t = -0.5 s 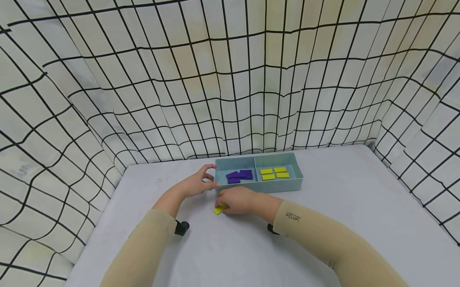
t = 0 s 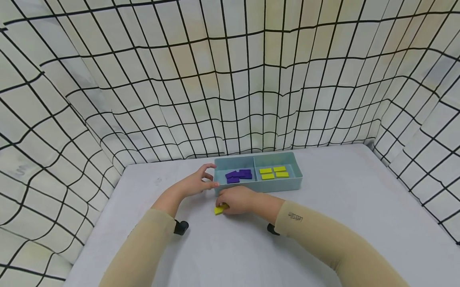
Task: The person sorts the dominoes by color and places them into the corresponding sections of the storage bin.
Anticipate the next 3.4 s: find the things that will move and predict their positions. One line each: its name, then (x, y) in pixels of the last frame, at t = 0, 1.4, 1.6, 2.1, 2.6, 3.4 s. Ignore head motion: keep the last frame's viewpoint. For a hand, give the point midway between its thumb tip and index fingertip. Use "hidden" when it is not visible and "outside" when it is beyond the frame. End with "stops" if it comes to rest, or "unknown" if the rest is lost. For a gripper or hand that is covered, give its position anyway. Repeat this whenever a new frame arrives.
yellow domino: (220, 210) (264, 173) (270, 167) (274, 169) stops
right hand: (213, 210) (255, 175) (262, 170) (265, 171) (263, 172) (262, 165)

